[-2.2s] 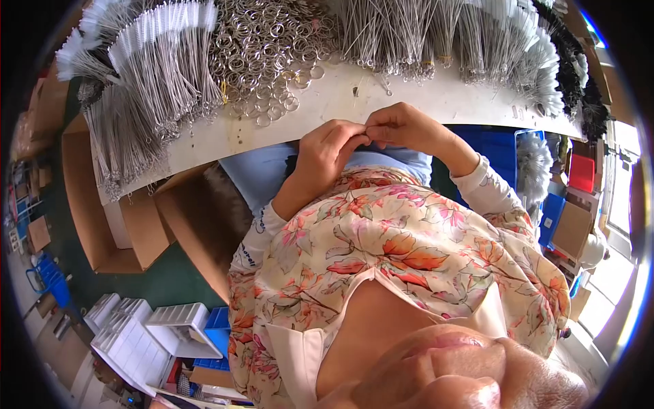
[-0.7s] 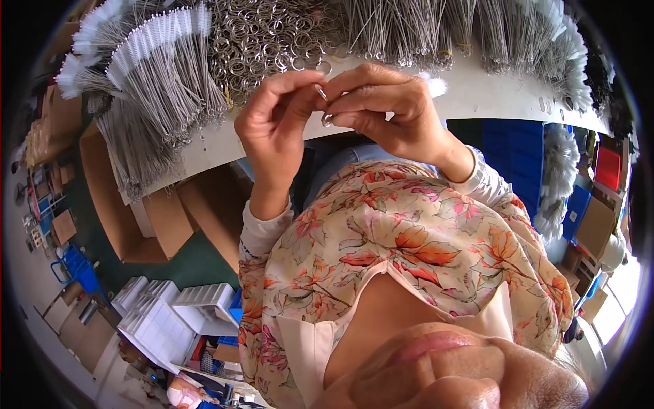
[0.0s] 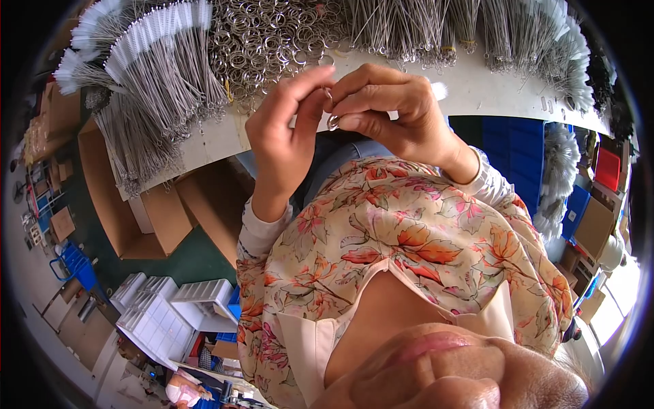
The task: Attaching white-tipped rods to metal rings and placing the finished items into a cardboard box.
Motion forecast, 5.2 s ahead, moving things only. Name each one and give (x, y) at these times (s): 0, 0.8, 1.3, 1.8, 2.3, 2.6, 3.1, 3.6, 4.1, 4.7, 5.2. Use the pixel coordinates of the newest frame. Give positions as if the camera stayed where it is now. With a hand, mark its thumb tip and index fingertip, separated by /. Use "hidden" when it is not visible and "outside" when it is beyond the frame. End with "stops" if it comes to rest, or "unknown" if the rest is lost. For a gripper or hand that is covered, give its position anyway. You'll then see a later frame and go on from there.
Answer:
bunch of white-tipped rods: (395, 110) (343, 84) (385, 87) (401, 85) (388, 90) stops
bunch of white-tipped rods: hidden hidden hidden hidden hidden (155, 58) (129, 93) (115, 118) (106, 135) (91, 99) (300, 78)
left hand: (321, 90)/(322, 70) (311, 101)/(305, 73) (310, 94)/(313, 66) (214, 40)/(209, 37) (187, 46)/(182, 51) (129, 54)/(136, 49) (131, 144)/(131, 143) (129, 135)/(128, 138) (123, 143)/(125, 144) (108, 114)/(137, 90) (346, 23)/(345, 9)
right hand: (347, 122)/(339, 115) (345, 92)/(334, 95) (340, 100)/(335, 99) (339, 102)/(336, 96) outside outside (529, 6)/outside outside unknown

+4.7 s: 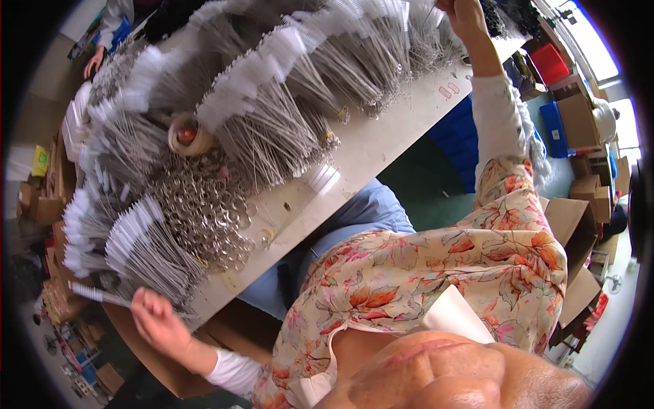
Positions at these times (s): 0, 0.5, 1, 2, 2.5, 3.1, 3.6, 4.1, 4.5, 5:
metal split ring: (266, 243) hidden hidden (266, 242) (261, 266) (260, 259) (255, 257) (242, 252) (251, 247) (241, 247)
bunch of white-tipped rods: (301, 208) (301, 208) (301, 208) (305, 202) (302, 224) (296, 244) (285, 252) (285, 248) (291, 251) (269, 256)
bunch of white-tipped rods: (114, 300) (223, 260) (292, 201) (389, 156) (292, 249) (277, 232) (283, 244) (273, 247) (284, 238) (268, 262)
left hand: (131, 307)/(141, 286) (224, 214)/(216, 207) (250, 261)/(156, 238) (268, 244)/(260, 248) (256, 263)/(257, 255) (262, 258)/(252, 245) (257, 257)/(243, 243) (245, 253)/(234, 236) (252, 248)/(249, 232) (235, 245)/(241, 239)
right hand: outside (253, 212)/(223, 194) (266, 194)/(262, 202) (360, 169)/(352, 166) (293, 248)/(286, 248) (274, 239)/(272, 241) (276, 254)/(274, 248) (256, 246)/(251, 245) (264, 241)/(255, 238) (259, 240)/(255, 236)

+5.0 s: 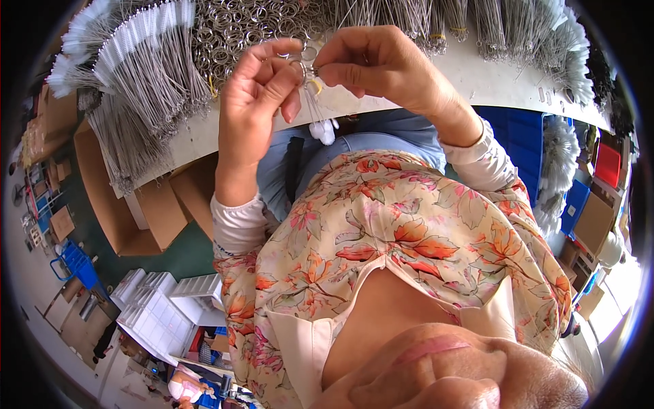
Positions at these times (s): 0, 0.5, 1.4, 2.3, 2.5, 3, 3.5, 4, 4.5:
metal split ring: (300, 70) (290, 90) hidden hidden hidden hidden hidden hidden hidden
bunch of white-tipped rods: (316, 107) (317, 115) (247, 216) hidden hidden hidden hidden hidden hidden
bunch of white-tipped rods: (320, 108) (323, 117) (245, 217) hidden hidden hidden hidden hidden hidden
bundle of ringed white brushes: hidden hidden (232, 169) (232, 169) (232, 169) (232, 169) (232, 169) (233, 186) (217, 198)
left hand: (290, 67)/(302, 63) (288, 89)/(300, 83) (253, 180)/(252, 180) (284, 183)/(288, 178) (305, 159)/(305, 161) (310, 150)/(308, 147) (298, 136)/(296, 136) (267, 140)/(273, 136) (246, 150)/(252, 133)
right hand: (328, 76)/(320, 71) (319, 90)/(313, 88) (311, 125)/(310, 126) (250, 171)/(248, 167) (250, 150)/(257, 154) (284, 224)/(285, 219) (280, 225)/(281, 232) (284, 222)/(287, 235) (285, 206)/(288, 228)

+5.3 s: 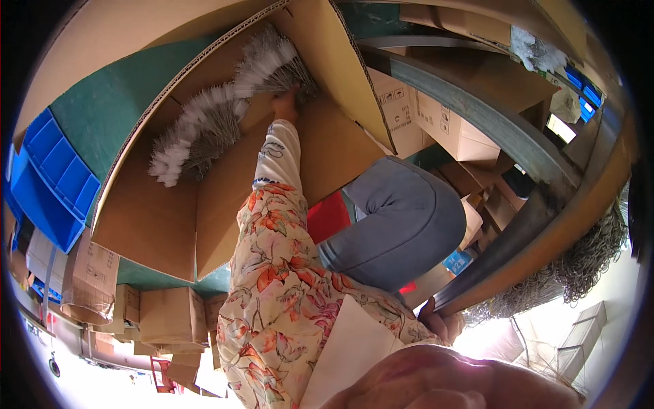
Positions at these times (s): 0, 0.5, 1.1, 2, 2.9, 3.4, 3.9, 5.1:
bundle of ringed white brushes: (218, 112) (218, 112) (209, 112) (236, 103) (225, 115) (270, 71) (290, 76) (272, 76)
left hand: (290, 82)/(288, 78) (287, 79)/(260, 77) (246, 127)/(238, 126) (258, 117)/(243, 117) (262, 121)/(259, 116) (319, 86)/(300, 82) (285, 102)/(276, 95) (266, 99)/(263, 94)

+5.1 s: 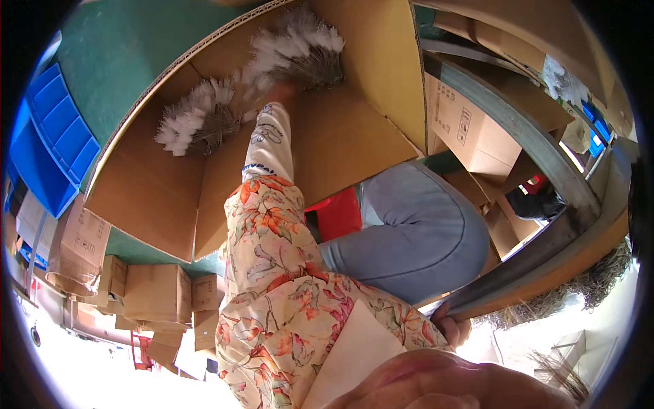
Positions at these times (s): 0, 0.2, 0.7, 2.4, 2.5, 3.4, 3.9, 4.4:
small bundle of ringed brushes: hidden hidden (262, 108) (281, 133) (286, 136) (352, 60) (345, 48) (356, 56)
bundle of ringed white brushes: (196, 121) (196, 121) (196, 121) (196, 121) (196, 121) (196, 121) (196, 121) (228, 114)
left hand: (309, 90)/(307, 85) (304, 114)/(301, 108) (271, 135)/(271, 126) (280, 156)/(274, 158) (282, 162)/(273, 158) (368, 67)/(340, 68) (357, 57)/(349, 57) (270, 130)/(264, 125)
right hand: (450, 300)/(445, 316) (452, 298)/(446, 313) (456, 296)/(450, 312) (454, 294)/(448, 312) (454, 295)/(448, 312) (458, 292)/(452, 310) (463, 288)/(457, 306) (461, 297)/(455, 312)

